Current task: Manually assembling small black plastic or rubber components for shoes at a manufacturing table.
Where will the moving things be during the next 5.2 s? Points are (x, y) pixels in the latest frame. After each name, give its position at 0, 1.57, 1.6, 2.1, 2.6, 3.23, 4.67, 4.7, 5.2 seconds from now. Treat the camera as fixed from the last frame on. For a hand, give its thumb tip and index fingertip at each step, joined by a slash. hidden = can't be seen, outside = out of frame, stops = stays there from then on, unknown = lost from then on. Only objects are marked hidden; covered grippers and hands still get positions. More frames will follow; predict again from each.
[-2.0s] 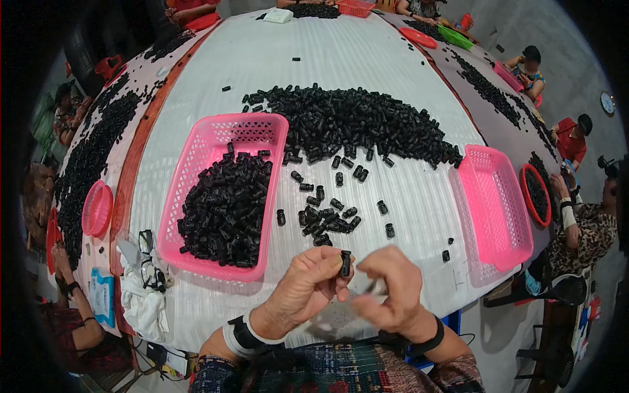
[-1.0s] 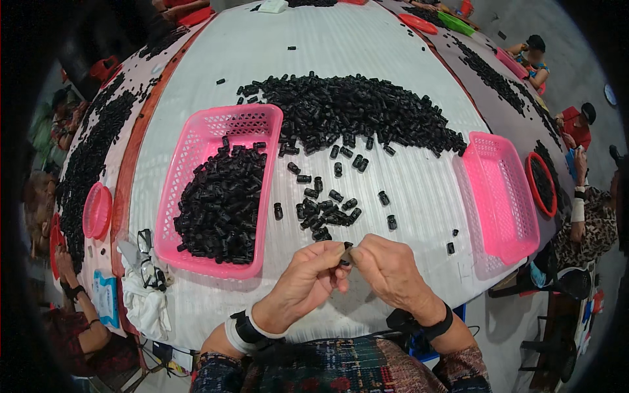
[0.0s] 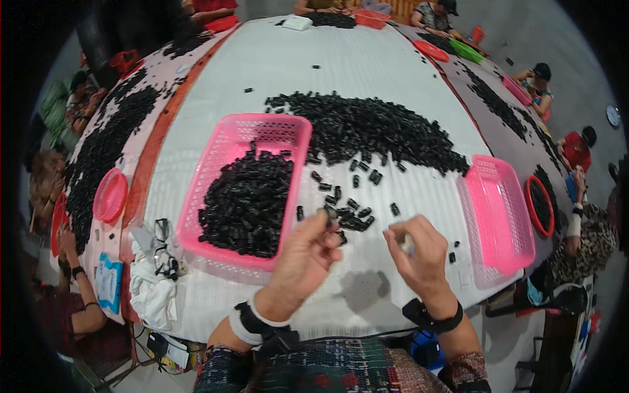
small metal blade with white wrapped handle: (404, 242) (372, 255) (374, 256) (371, 278) (376, 284) (374, 292) (388, 267) (388, 267) (374, 287)
small black plastic component: (368, 223) (356, 238) (357, 240) (357, 245) (359, 249) stops
left hand: (318, 213)/(327, 218) (345, 230)/(357, 225) (345, 230)/(358, 225) (349, 240)/(361, 240) (351, 242)/(364, 245) (349, 247)/(361, 244) (353, 244)/(368, 249) stops
right hand: (392, 235)/(397, 232) (357, 258)/(360, 226) (357, 259)/(361, 225) (364, 258)/(367, 237) (366, 267)/(368, 245) (364, 270)/(369, 253) (361, 265)/(367, 234) (362, 264)/(367, 234) (367, 273)/(369, 247)

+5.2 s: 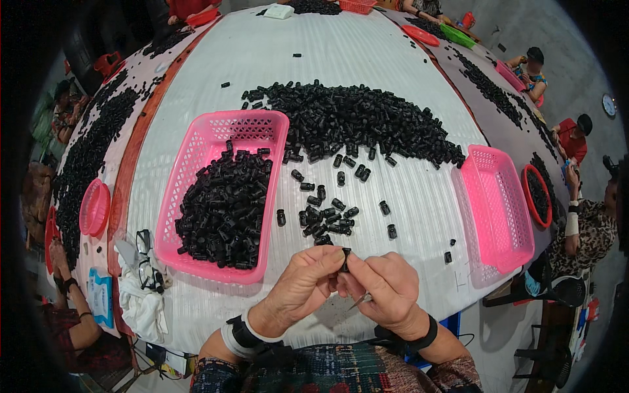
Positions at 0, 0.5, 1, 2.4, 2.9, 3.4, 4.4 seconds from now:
small metal blade with white wrapped handle: (362, 299) (360, 283) (379, 277) (354, 258) (349, 258) (346, 257) (353, 262)
right hand: (355, 282)/(354, 256) (351, 279)/(354, 245) (347, 278)/(354, 247) (360, 256)/(359, 259) (355, 257)/(358, 260) (352, 255)/(359, 259) (361, 258)/(365, 264)

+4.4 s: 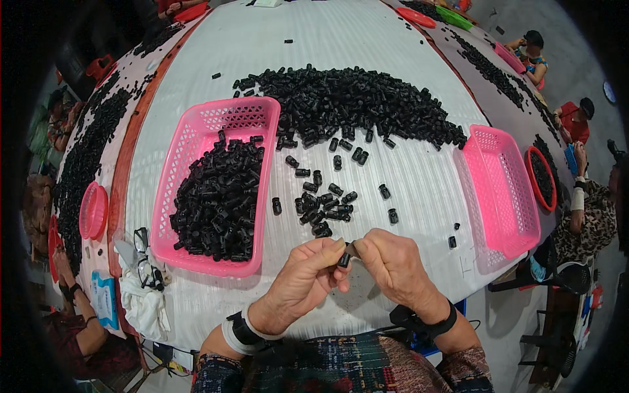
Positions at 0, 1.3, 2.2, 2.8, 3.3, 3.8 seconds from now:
small metal blade with white wrapped handle: (351, 250) (398, 262) (386, 211) (352, 268) (373, 274) (364, 290)
small black plastic component: (344, 258) (327, 236) hidden hidden hidden hidden
small black plastic component: (393, 215) (393, 215) (371, 236) (353, 252) (347, 245) (348, 246)
left hand: (336, 242)/(344, 252) (319, 226)/(328, 236) (247, 196)/(268, 198) (344, 245)/(349, 245) (335, 243)/(353, 247) (335, 241)/(349, 249)
right hand: (359, 245)/(364, 252) (388, 251)/(384, 246) (396, 222)/(394, 210) (356, 272)/(350, 239) (351, 262)/(353, 233) (357, 262)/(353, 250)

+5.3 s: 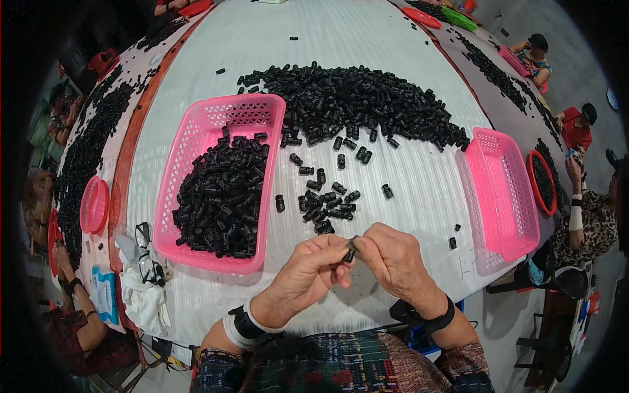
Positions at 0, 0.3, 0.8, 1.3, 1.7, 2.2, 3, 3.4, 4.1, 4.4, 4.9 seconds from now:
small metal blade with white wrapped handle: (352, 244) (348, 250) (355, 239) (353, 241) (351, 242) (383, 254) (390, 251) (388, 237) (362, 283) (368, 286) (384, 236)
small black plastic component: (350, 253) (348, 249) (350, 251) (349, 252) (348, 252) (345, 240) (359, 264) (356, 260) (353, 242) (363, 243) (250, 176)
left hand: (343, 244)/(347, 250) (341, 241)/(346, 247) (343, 243)/(346, 249) (342, 244)/(345, 250) (342, 245)/(347, 248) (336, 235)/(346, 243) (353, 258)/(357, 264) (351, 252)/(355, 260) (345, 241)/(351, 250) (351, 242)/(358, 253) (231, 175)/(247, 181)
right hand: (357, 244)/(367, 248) (354, 247)/(362, 252) (361, 236)/(364, 242) (359, 239)/(363, 243) (356, 239)/(366, 246) (356, 260)/(368, 236) (359, 270)/(361, 260) (363, 249)/(362, 253) (365, 268)/(356, 247) (369, 272)/(363, 257) (375, 238)/(381, 234)

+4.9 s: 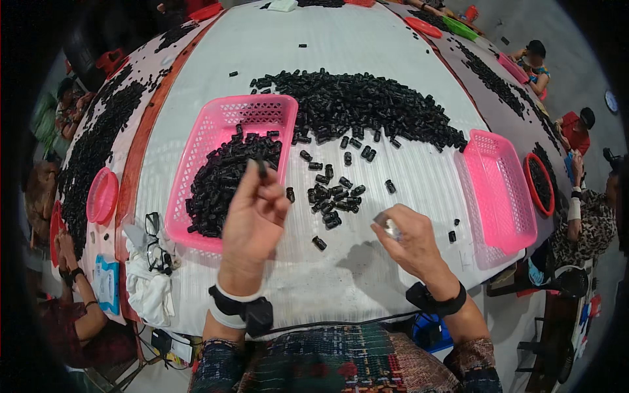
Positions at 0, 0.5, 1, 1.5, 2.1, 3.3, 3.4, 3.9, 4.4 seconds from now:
small metal blade with white wrapped handle: (387, 226) (316, 244) (345, 230) (358, 236) (371, 257) (382, 261) (376, 267) (376, 273) (365, 257)
small black plastic component: (261, 170) (243, 151) (226, 133) stops
small black plastic component: (319, 243) (330, 235) (342, 228) (354, 219) (356, 221) (359, 232) stops
left hand: (247, 163)/(262, 170) (204, 158)/(215, 161) (267, 173)/(275, 178) (342, 216)/(351, 210) (348, 213)/(362, 212) (351, 220)/(366, 228) (351, 220)/(365, 230) (350, 224)/(362, 227) (355, 228)/(364, 228)
right hand: (379, 228)/(384, 223) (325, 253)/(330, 241) (344, 238)/(349, 226) (356, 239)/(363, 217) (366, 238)/(369, 217) (357, 244)/(366, 214) (358, 245)/(367, 222) (357, 251)/(366, 236) (365, 254)/(366, 219)

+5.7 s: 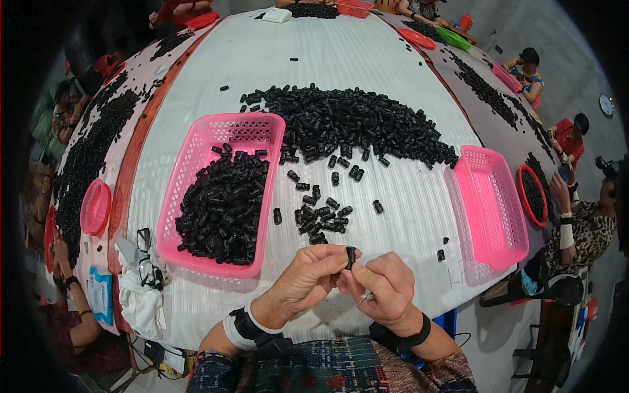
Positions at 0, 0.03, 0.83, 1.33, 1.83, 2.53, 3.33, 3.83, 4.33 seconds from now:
small metal blade with white wrapped handle: (367, 297) (367, 297) (357, 257) (356, 255) (355, 258) (368, 291) (391, 273) (402, 249) (381, 206)
small black plastic component: (350, 257) (351, 258) (353, 266) (352, 265) (351, 266) (354, 261) (366, 269) (356, 261) (233, 197)
left hand: (342, 254)/(358, 253) (342, 254)/(358, 253) (343, 261)/(354, 260) (342, 259)/(352, 259) (342, 259)/(355, 261) (346, 257)/(360, 260) (354, 265)/(365, 270) (349, 263)/(362, 266) (223, 195)/(237, 194)
right hand: (350, 277)/(357, 267) (351, 278)/(357, 269) (364, 254)/(364, 257) (362, 252)/(361, 254) (362, 254)/(366, 260) (352, 274)/(363, 252) (362, 277)/(364, 260) (376, 250)/(380, 249) (385, 214)/(383, 200)

